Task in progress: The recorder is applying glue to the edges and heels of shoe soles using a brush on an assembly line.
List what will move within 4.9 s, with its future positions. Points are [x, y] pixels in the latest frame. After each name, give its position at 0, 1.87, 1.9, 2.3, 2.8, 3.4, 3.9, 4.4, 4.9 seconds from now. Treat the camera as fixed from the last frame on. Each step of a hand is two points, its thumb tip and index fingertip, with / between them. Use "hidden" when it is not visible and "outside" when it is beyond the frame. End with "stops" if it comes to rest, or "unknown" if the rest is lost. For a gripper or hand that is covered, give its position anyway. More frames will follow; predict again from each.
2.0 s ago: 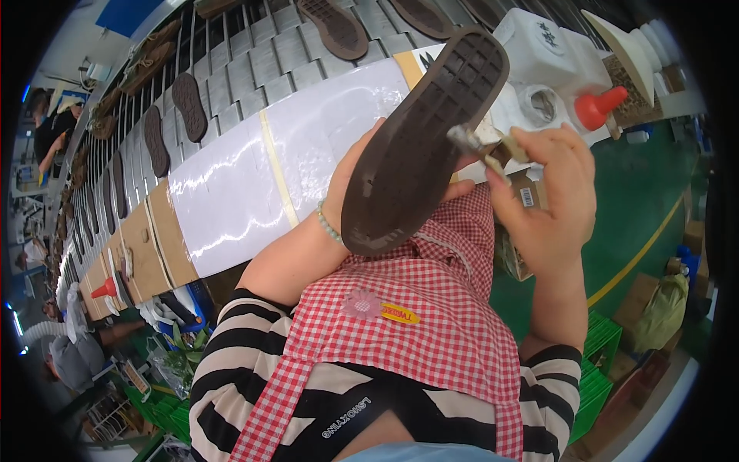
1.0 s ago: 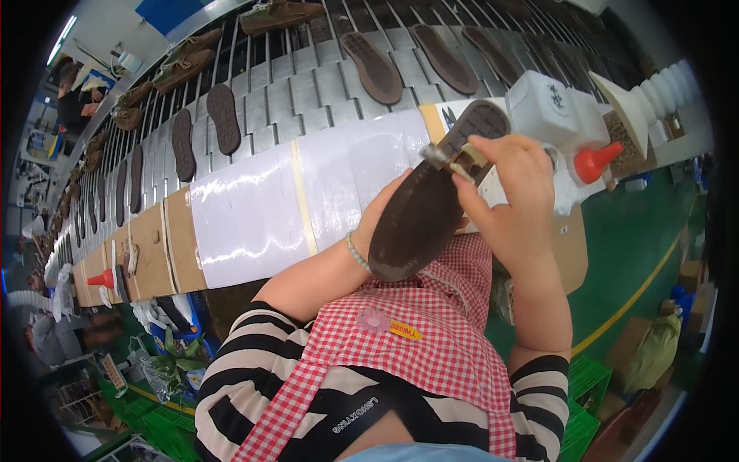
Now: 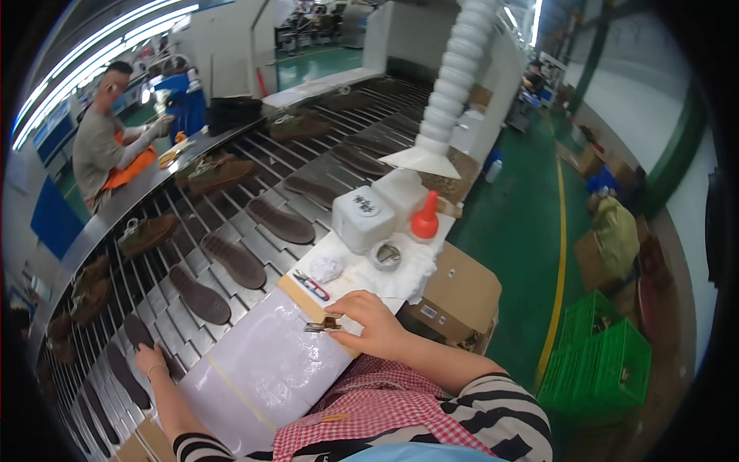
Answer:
brown rubber shoe sole: [141, 337] [306, 361] [308, 361] [309, 360] [292, 357] [303, 365] [286, 355] [293, 354] [307, 352]
small metal clip glue brush: [324, 326] [333, 315] [328, 321] [319, 351] [324, 403] [336, 402] [345, 392] [343, 369] [347, 338]
left hand: [155, 346]/[142, 344] [289, 357]/[316, 340] [290, 359]/[318, 343] [296, 356]/[334, 342] [286, 344]/[309, 330] [294, 342]/[325, 331] [278, 336]/[307, 313] [287, 341]/[312, 318] [296, 352]/[324, 328]
right hand: [335, 335]/[329, 309] [364, 312]/[349, 287] [357, 322]/[337, 299] [346, 346]/[321, 335] [350, 397]/[325, 393] [369, 404]/[347, 407] [364, 402]/[352, 371] [363, 378]/[353, 352] [364, 347]/[360, 320]

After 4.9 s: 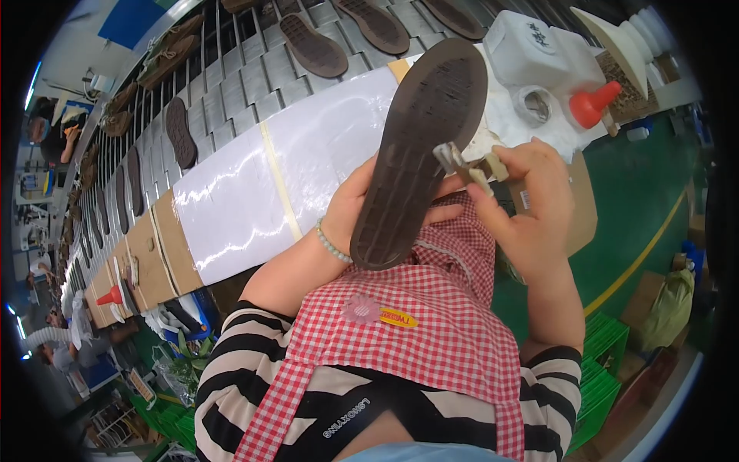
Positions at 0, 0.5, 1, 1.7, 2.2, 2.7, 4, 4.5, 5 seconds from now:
brown rubber shoe sole: [418, 155] [415, 160] [319, 112] [370, 157] [411, 144] [421, 145] [411, 137] [407, 144] [405, 153]
small metal clip glue brush: [466, 166] [486, 147] [560, 108] [573, 126] [403, 175] [378, 224] [425, 210] [450, 183] [487, 131]
left hand: [388, 149]/[439, 138] [384, 154]/[437, 149] [286, 107]/[322, 69] [324, 138]/[384, 133] [372, 127]/[429, 119] [383, 129]/[428, 126] [365, 113]/[431, 103] [365, 128]/[426, 120] [364, 139]/[428, 129]
right hand: [477, 191]/[498, 154] [499, 168]/[516, 135] [570, 119]/[580, 99] [579, 131]/[586, 117] [432, 196]/[421, 157] [416, 234]/[393, 208] [447, 229]/[454, 192] [470, 201]/[487, 163] [496, 162]/[515, 123]

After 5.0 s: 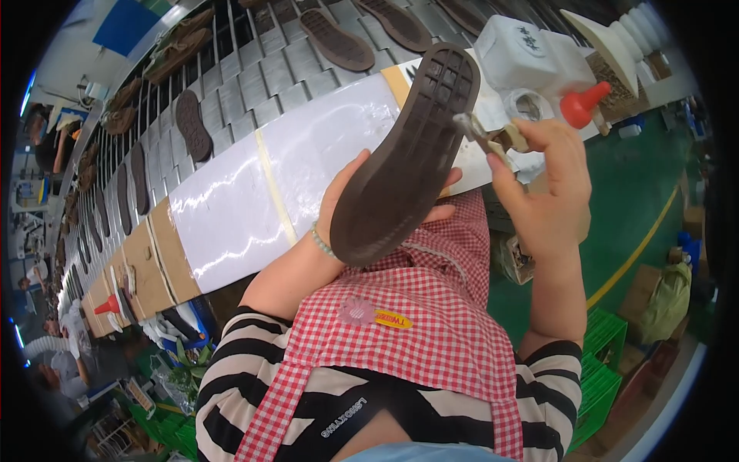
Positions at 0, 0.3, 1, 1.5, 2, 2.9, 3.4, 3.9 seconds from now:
brown rubber shoe sole: [406, 158] [412, 148] [425, 169] [383, 121] [244, 84] [261, 75] stops
brown rubber shoe sole: [193, 126] [193, 126] [193, 126] [193, 126] [193, 126] [185, 127] [345, 146] [409, 173]
small metal clip glue brush: [487, 136] [390, 229] [436, 164] [470, 160] [465, 174] [557, 119] [556, 127] [453, 136]
left hand: [368, 144]/[430, 134] [387, 137]/[442, 132] [402, 155]/[449, 150] [345, 113]/[368, 89] [225, 83]/[234, 77] [160, 129]/[176, 95] [318, 131]/[366, 119] [383, 164]/[429, 170]
right hand: [496, 166]/[514, 129] [418, 246]/[413, 208] [454, 180]/[460, 143] [485, 185]/[499, 140] [482, 193]/[489, 151] [561, 129]/[568, 107] [572, 139]/[580, 123] [490, 164]/[479, 119]

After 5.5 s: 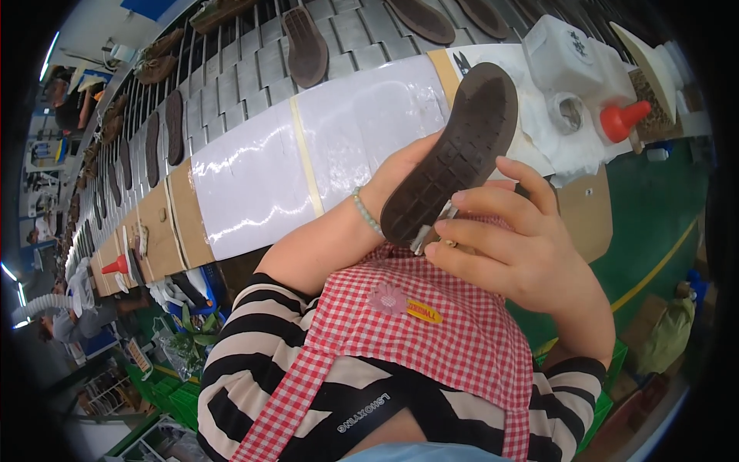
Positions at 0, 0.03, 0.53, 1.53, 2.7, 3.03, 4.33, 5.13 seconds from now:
brown rubber shoe sole: [453, 158] [453, 158] [437, 131] [453, 146] [362, 131] [376, 170] [441, 143] [439, 137]
small metal clip glue brush: [436, 230] [438, 229] [460, 217] [516, 161] [589, 123] [579, 115] [410, 221] [454, 214]
left hand: [445, 130]/[488, 143] [446, 131]/[488, 143] [420, 108]/[471, 102] [438, 136]/[485, 137] [307, 106]/[353, 80] [330, 136]/[394, 140] [425, 111]/[470, 110] [410, 96]/[471, 94]
right hand: [464, 261]/[441, 249] [466, 261]/[443, 251] [465, 247]/[491, 205] [517, 188]/[544, 157] [590, 130]/[600, 113] [586, 125]/[596, 107] [445, 232]/[426, 210] [470, 242]/[487, 198]

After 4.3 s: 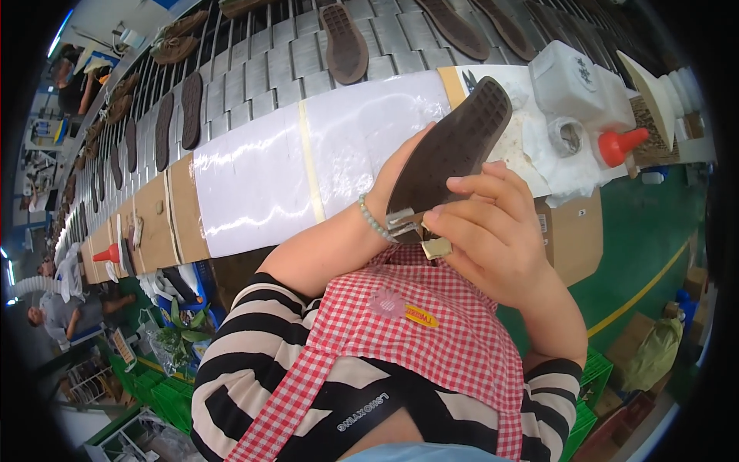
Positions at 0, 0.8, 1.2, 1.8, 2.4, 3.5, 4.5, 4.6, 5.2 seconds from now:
brown rubber shoe sole: [448, 156] [448, 150] [452, 152] [459, 159] [460, 164] [306, 47] [331, 62] stops
brown rubber shoe sole: [192, 111] [192, 111] [192, 111] [192, 111] [192, 111] [192, 111] [295, 80] [307, 90] [403, 154]
small metal clip glue brush: [418, 228] [459, 224] [463, 225] [488, 201] [523, 170] [494, 189] [612, 173] [611, 172] [598, 169]
left hand: [436, 124]/[478, 126] [425, 109]/[482, 112] [432, 118]/[484, 121] [428, 123]/[488, 127] [427, 139]/[478, 140] [264, 46]/[273, 41] [236, 91]/[303, 41] [250, 99]/[316, 49] [370, 144]/[427, 135]
right hand: [450, 240]/[435, 218] [472, 251]/[492, 210] [478, 246]/[493, 214] [502, 225]/[520, 196] [534, 192]/[558, 162] [502, 215]/[521, 178] [618, 186]/[632, 169] [615, 183]/[627, 166] [602, 177]/[612, 164]

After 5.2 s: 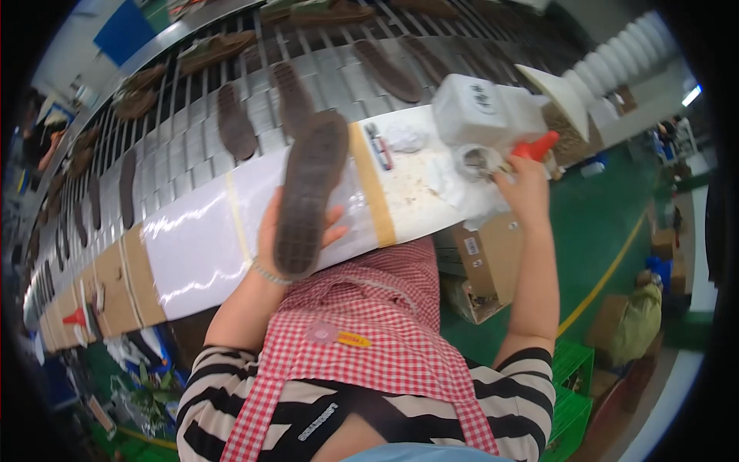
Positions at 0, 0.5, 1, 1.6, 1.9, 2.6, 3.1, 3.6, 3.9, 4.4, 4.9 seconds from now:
brown rubber shoe sole: [308, 194] [358, 209] [362, 204] [358, 207] [367, 217] [338, 192] [345, 200] [357, 208] [362, 208] [337, 185] [293, 201]
small metal clip glue brush: [494, 167] [396, 187] [354, 234] [333, 278] [349, 277] [368, 255] [367, 247] [392, 218] [419, 196] [498, 152] [487, 159]
left hand: [277, 186]/[319, 172] [329, 199]/[371, 201] [334, 196]/[377, 197] [337, 185]/[373, 184] [343, 196]/[381, 194] [308, 168]/[360, 159] [316, 184]/[365, 175] [325, 198]/[376, 196] [321, 198]/[380, 199] [313, 184]/[352, 166] [257, 183]/[296, 165]
right hand: [500, 174]/[507, 158] [429, 204]/[425, 166] [388, 246]/[368, 217] [367, 289]/[349, 278] [378, 302]/[359, 295] [382, 274]/[392, 239] [382, 264]/[388, 236] [406, 234]/[420, 203] [429, 213]/[444, 182] [500, 164]/[514, 147] [492, 165]/[494, 145]

